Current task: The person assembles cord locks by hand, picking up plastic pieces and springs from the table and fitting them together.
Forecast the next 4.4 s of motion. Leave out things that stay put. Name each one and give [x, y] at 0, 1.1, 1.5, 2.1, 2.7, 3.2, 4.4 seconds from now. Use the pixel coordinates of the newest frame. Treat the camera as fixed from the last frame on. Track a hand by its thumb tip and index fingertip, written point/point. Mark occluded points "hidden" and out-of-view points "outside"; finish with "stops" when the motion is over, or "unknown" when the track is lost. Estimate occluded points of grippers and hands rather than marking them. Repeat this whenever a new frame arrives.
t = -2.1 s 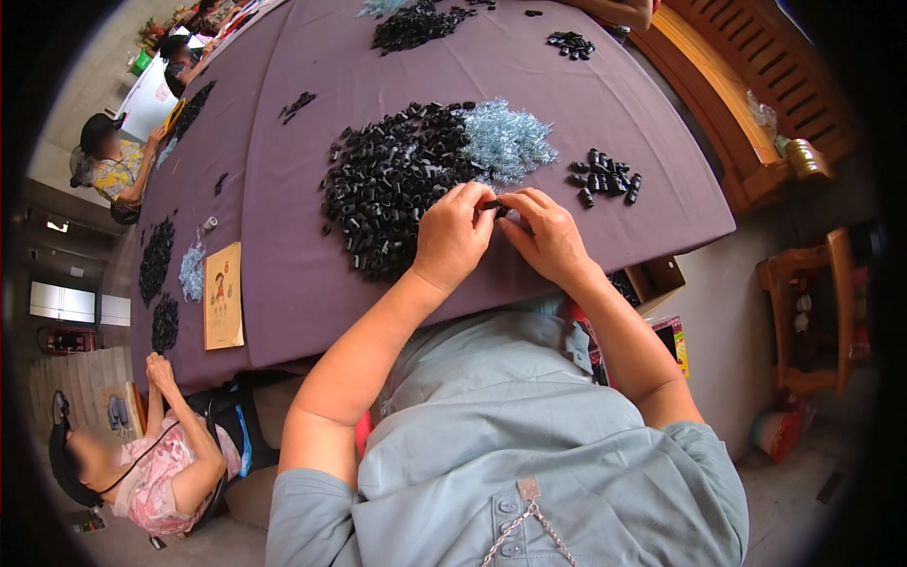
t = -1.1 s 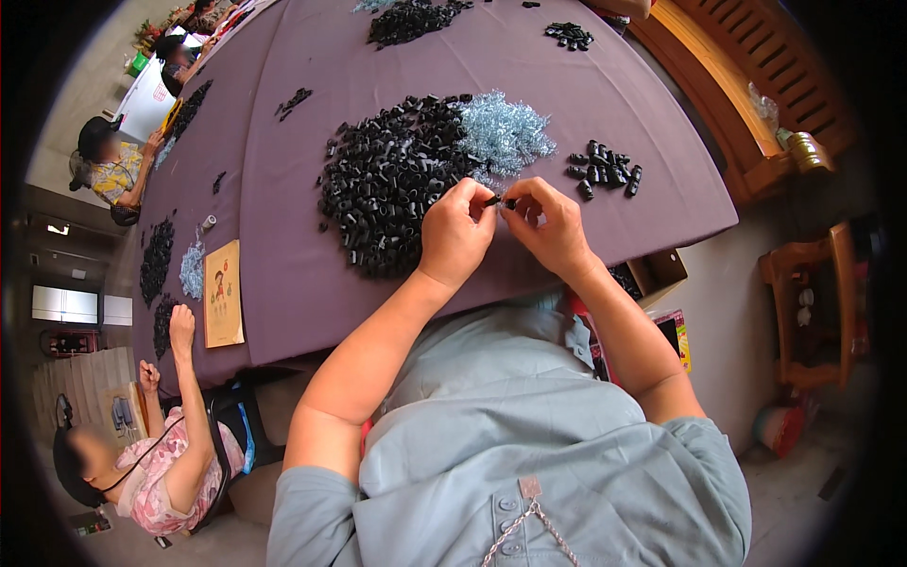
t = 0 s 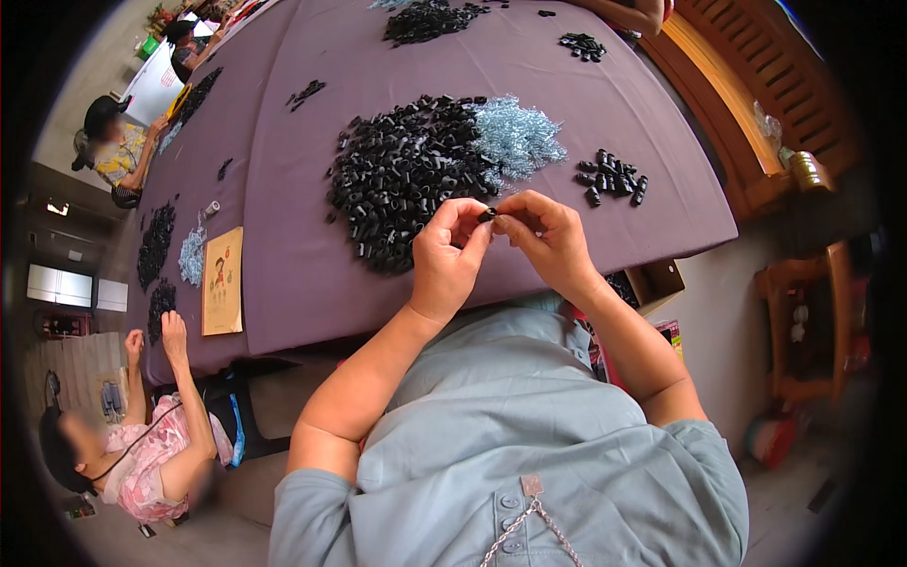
black plastic cord lock housing: [486, 215] [462, 240] [459, 238] [451, 255] [445, 277] [461, 280] [424, 279]
left hand: [488, 222]/[486, 211] [463, 248]/[461, 238] [459, 247]/[461, 240] [456, 264]/[461, 258] [458, 283]/[459, 280] [459, 284]/[463, 278] [421, 285]/[425, 280]
right hand: [501, 220]/[500, 212] [478, 242]/[475, 236] [487, 234]/[480, 229] [474, 270]/[460, 256] [468, 290]/[453, 277] [467, 272]/[458, 261] [476, 249]/[466, 237]

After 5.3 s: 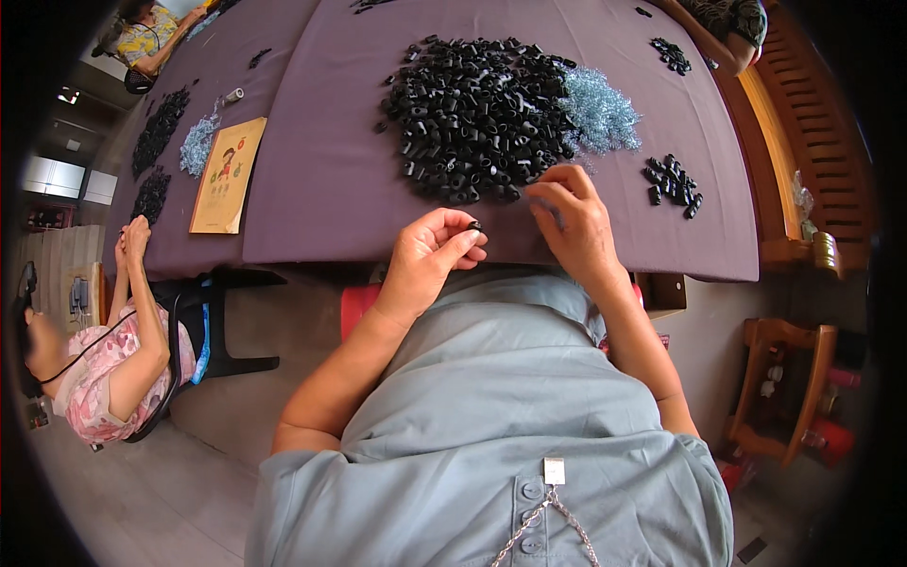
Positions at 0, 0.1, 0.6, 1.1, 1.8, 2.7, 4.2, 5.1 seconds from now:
black plastic cord lock housing: [475, 225] [475, 225] hidden hidden [475, 226] [543, 209] [547, 221] [550, 193]
black plastic cord lock plunger: hidden hidden hidden hidden [506, 180] [565, 197] [554, 212] [555, 192]
right hand: [535, 209]/[531, 191] [533, 208]/[526, 189] [509, 210]/[494, 182] [526, 203]/[515, 180] [518, 185]/[516, 177] [569, 204]/[565, 192] [562, 219]/[556, 215] [535, 218]/[543, 180]

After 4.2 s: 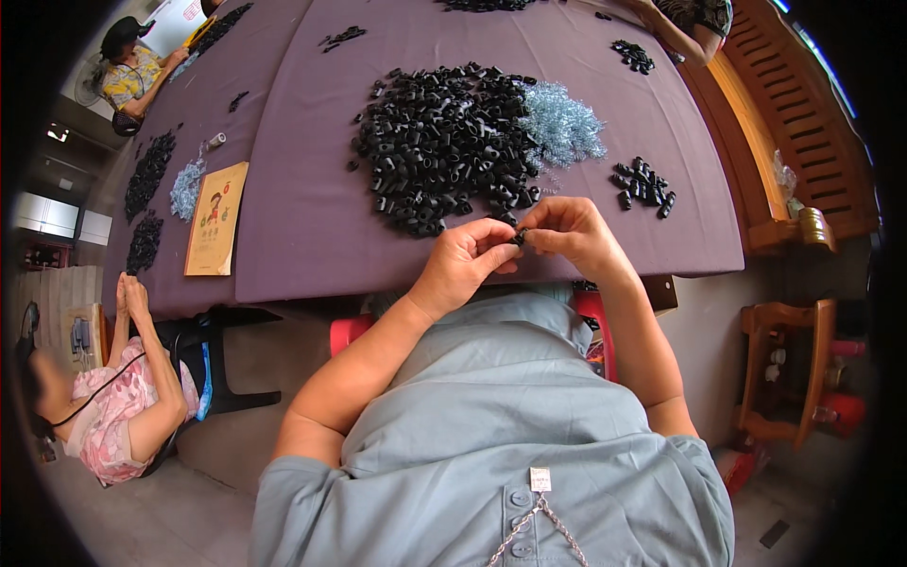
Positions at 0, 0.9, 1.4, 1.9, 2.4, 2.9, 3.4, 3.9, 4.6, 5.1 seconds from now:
black plastic cord lock housing: [516, 241] [515, 215] [516, 219] [517, 218] [517, 217] [518, 217] [512, 220] [507, 227] [542, 204] [613, 170]
black plastic cord lock plunger: [522, 232] [520, 213] hidden hidden hidden [521, 214] [517, 218] hidden hidden hidden
left hand: [512, 247]/[518, 237] [510, 216]/[522, 214] [511, 215]/[524, 217] [508, 216]/[525, 225] [516, 213]/[529, 228] [510, 214]/[524, 227] [507, 220]/[520, 228] [503, 221]/[516, 230] [488, 208]/[507, 223] [452, 202]/[464, 205]
right hand: [529, 238]/[523, 234] [504, 240]/[507, 202] [508, 239]/[511, 201] [511, 237]/[510, 201] [511, 237]/[510, 202] [505, 237]/[507, 192] [502, 240]/[505, 199] [496, 244]/[499, 209] [529, 213]/[542, 180] [610, 177]/[614, 158]

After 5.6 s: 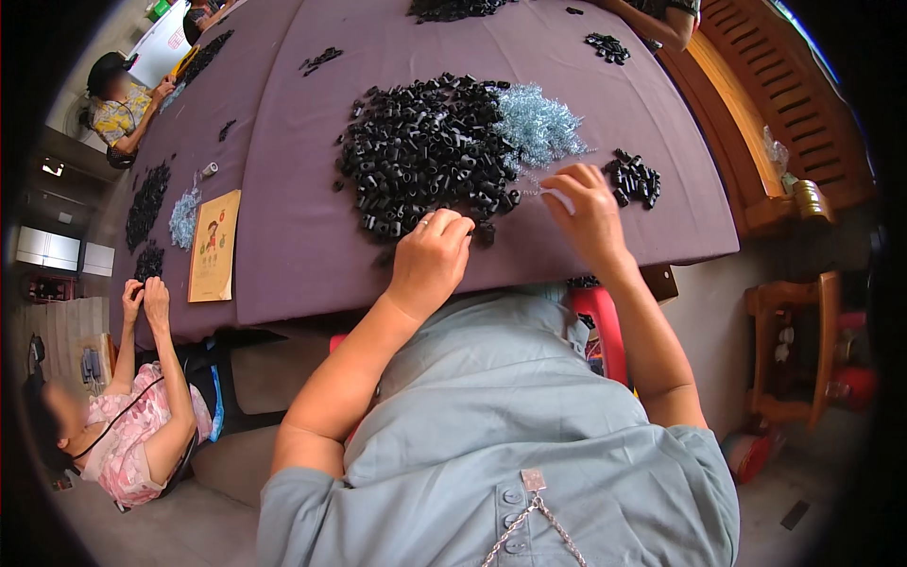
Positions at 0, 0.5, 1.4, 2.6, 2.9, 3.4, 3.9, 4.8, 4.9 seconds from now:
black plastic cord lock housing: hidden [467, 228] [470, 237] [413, 228] [404, 227] [468, 230] [466, 234] [473, 242] [471, 242]
small metal spring: [536, 191] [518, 207] [469, 230] hidden hidden hidden hidden hidden hidden
black plastic cord lock plunger: hidden hidden hidden hidden hidden [485, 212] [472, 228] [479, 236] [477, 235]
left hand: [465, 240]/[469, 228] [462, 234]/[463, 222] [466, 240]/[468, 232] [404, 229]/[410, 224] [399, 230]/[405, 226] [462, 235]/[466, 226] [463, 238]/[467, 229] [474, 247]/[476, 237] [473, 246]/[475, 237]
right hand: [553, 195]/[553, 182] [524, 212]/[523, 205] [485, 235]/[476, 229] [459, 219]/[461, 209] [452, 221]/[448, 206] [490, 218]/[492, 204] [480, 231]/[473, 222] [486, 238]/[479, 231] [483, 239]/[478, 232]

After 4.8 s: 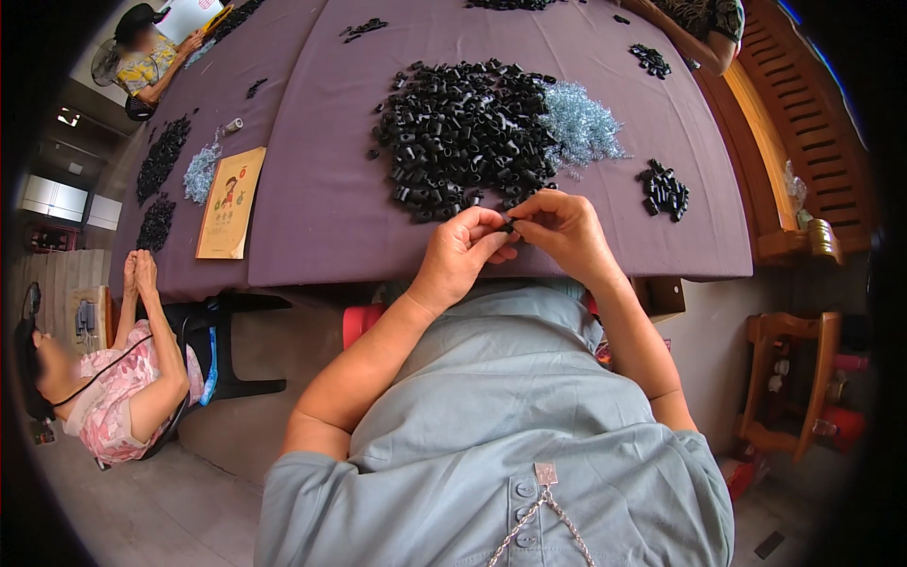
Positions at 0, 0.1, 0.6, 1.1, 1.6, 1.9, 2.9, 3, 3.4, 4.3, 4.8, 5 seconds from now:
black plastic cord lock housing: [505, 228] [502, 228] [500, 222] [506, 219] hidden hidden hidden hidden hidden [500, 210] [502, 220] [503, 221]
left hand: [505, 233]/[507, 224] [504, 233]/[506, 224] [501, 225]/[504, 224] [500, 221]/[512, 217] [495, 220]/[509, 219] [494, 222]/[510, 226] [502, 224]/[521, 227] [505, 226]/[520, 228] [508, 221]/[510, 227] [501, 213]/[512, 221] stops
right hand: [518, 226]/[512, 218] [516, 227]/[511, 219] [513, 221]/[507, 214] [499, 245]/[491, 196] [491, 244]/[491, 205] [489, 246]/[492, 211] [494, 247]/[492, 210] [496, 247]/[494, 210] [507, 237]/[501, 206] [495, 245]/[492, 195] [495, 240]/[493, 204] [493, 239]/[491, 203]

